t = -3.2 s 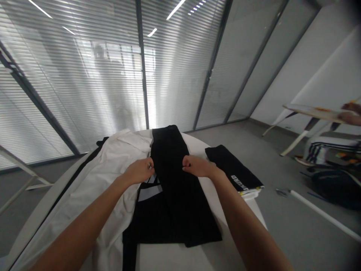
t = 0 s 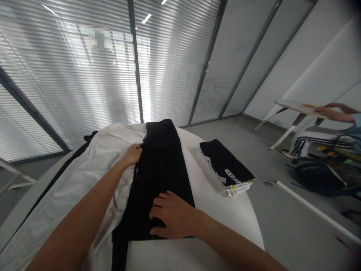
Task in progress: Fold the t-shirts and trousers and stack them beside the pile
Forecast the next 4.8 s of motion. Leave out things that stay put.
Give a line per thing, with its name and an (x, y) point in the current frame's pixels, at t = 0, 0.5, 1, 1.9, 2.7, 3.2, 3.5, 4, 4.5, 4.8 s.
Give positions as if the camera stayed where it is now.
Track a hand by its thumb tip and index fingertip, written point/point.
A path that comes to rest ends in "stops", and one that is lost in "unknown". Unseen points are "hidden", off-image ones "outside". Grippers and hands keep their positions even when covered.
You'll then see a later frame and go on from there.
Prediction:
black t-shirt with grey print: (161, 181) (161, 183) (161, 191) (164, 202) (166, 202) (167, 197) (167, 196) (166, 196) stops
left hand: (142, 150)/(143, 152) (144, 153)/(139, 155) (144, 165)/(137, 172) (148, 171)/(138, 175) (149, 152)/(146, 157) (151, 148)/(151, 148) (150, 147)/(148, 145) (153, 143)/(152, 142) (148, 141)/(149, 136) (146, 142)/(147, 138)
right hand: (151, 238)/(152, 220) (156, 233)/(157, 231) (171, 193)/(169, 187) (171, 185)/(168, 182) (179, 150)/(175, 147) (178, 148)/(176, 141) (179, 145)/(180, 138) (177, 143)/(178, 141) (179, 142)/(179, 138) (177, 139)/(177, 136)

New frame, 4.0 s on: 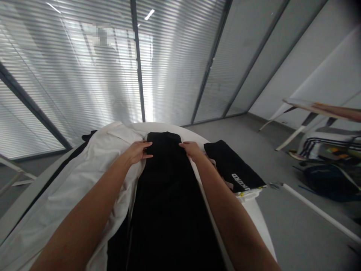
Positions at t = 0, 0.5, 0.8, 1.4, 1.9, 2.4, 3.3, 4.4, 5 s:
left hand: (153, 144)/(152, 143) (148, 142)/(149, 136) (147, 143)/(148, 138) (144, 142)/(144, 137) (140, 156)/(143, 157) (144, 150)/(147, 149) (149, 158)/(151, 150) (145, 153)/(144, 150) (146, 156)/(144, 153)
right hand: (179, 144)/(181, 142) (182, 143)/(181, 138) (180, 140)/(180, 137) (182, 138)/(181, 130) (185, 153)/(182, 151) (178, 148)/(174, 147) (173, 155)/(177, 145) (179, 153)/(180, 144) (179, 157)/(182, 162)

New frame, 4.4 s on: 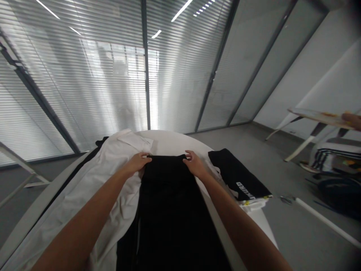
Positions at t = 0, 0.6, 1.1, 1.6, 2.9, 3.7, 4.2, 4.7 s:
left hand: (152, 159)/(151, 156) (154, 161)/(152, 159) (150, 155)/(148, 149) (149, 152)/(150, 148) (152, 165)/(151, 168) (159, 162)/(157, 154) (160, 168)/(158, 160) (152, 167)/(155, 162)
right hand: (184, 160)/(185, 151) (184, 164)/(187, 169) (185, 156)/(185, 156) (186, 151)/(186, 150) (189, 167)/(183, 169) (175, 163)/(176, 154) (175, 167)/(177, 158) (183, 166)/(182, 161)

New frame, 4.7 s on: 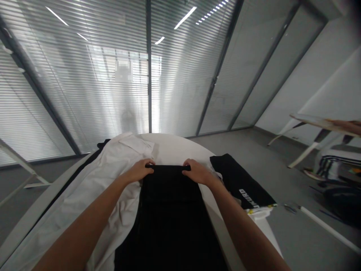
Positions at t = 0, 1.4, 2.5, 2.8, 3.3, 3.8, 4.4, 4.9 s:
black t-shirt with grey print: (171, 215) (175, 213) (170, 180) (170, 183) (170, 187) (168, 188) (170, 186) (172, 196)
left hand: (153, 171)/(156, 166) (155, 167)/(155, 166) (149, 158)/(150, 154) (147, 170)/(150, 165) (147, 181)/(156, 183) (165, 177)/(164, 166) (159, 169)/(158, 162) (156, 173)/(160, 170)
right hand: (185, 171)/(184, 166) (185, 162)/(188, 160) (191, 159)/(190, 154) (194, 165)/(192, 162) (193, 170)/(190, 174) (167, 176)/(169, 164) (180, 168)/(183, 161) (191, 169)/(189, 166)

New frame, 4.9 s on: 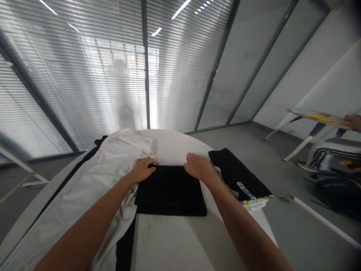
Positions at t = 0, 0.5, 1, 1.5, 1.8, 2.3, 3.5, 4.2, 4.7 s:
black t-shirt with grey print: (171, 190) (171, 195) (179, 200) (235, 168) (232, 172) (235, 173) stops
white t-shirt: (96, 194) (96, 194) (96, 194) (96, 194) (96, 194) (96, 194) (94, 208) (89, 216) (85, 224)
left hand: (155, 168)/(159, 165) (156, 167)/(159, 168) (146, 162)/(148, 160) (145, 162)/(147, 160) (146, 163)/(147, 160) (144, 163)/(147, 160) (97, 175)/(87, 175) unknown
right hand: (190, 164)/(188, 161) (174, 175)/(173, 171) (186, 180)/(183, 179) (245, 158)/(245, 161) (243, 165)/(245, 160) (185, 165)/(186, 156) (171, 174)/(173, 165) stops

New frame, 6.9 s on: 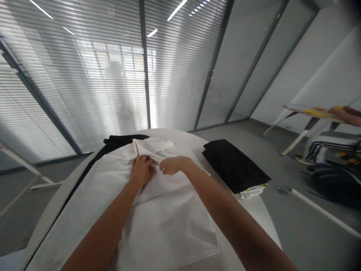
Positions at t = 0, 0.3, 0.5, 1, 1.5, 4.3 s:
white t-shirt: (141, 207) (138, 205) (140, 203) (144, 203) (144, 195) (147, 193)
left hand: (151, 167)/(153, 162) (151, 165)/(154, 162) (151, 165)/(153, 162) (141, 160)/(145, 155) (136, 147)/(135, 144) (138, 153)/(137, 144)
right hand: (166, 173)/(164, 172) (156, 163)/(157, 165) (158, 157)/(159, 152) (158, 157)/(161, 154) (163, 151)/(163, 152) unknown

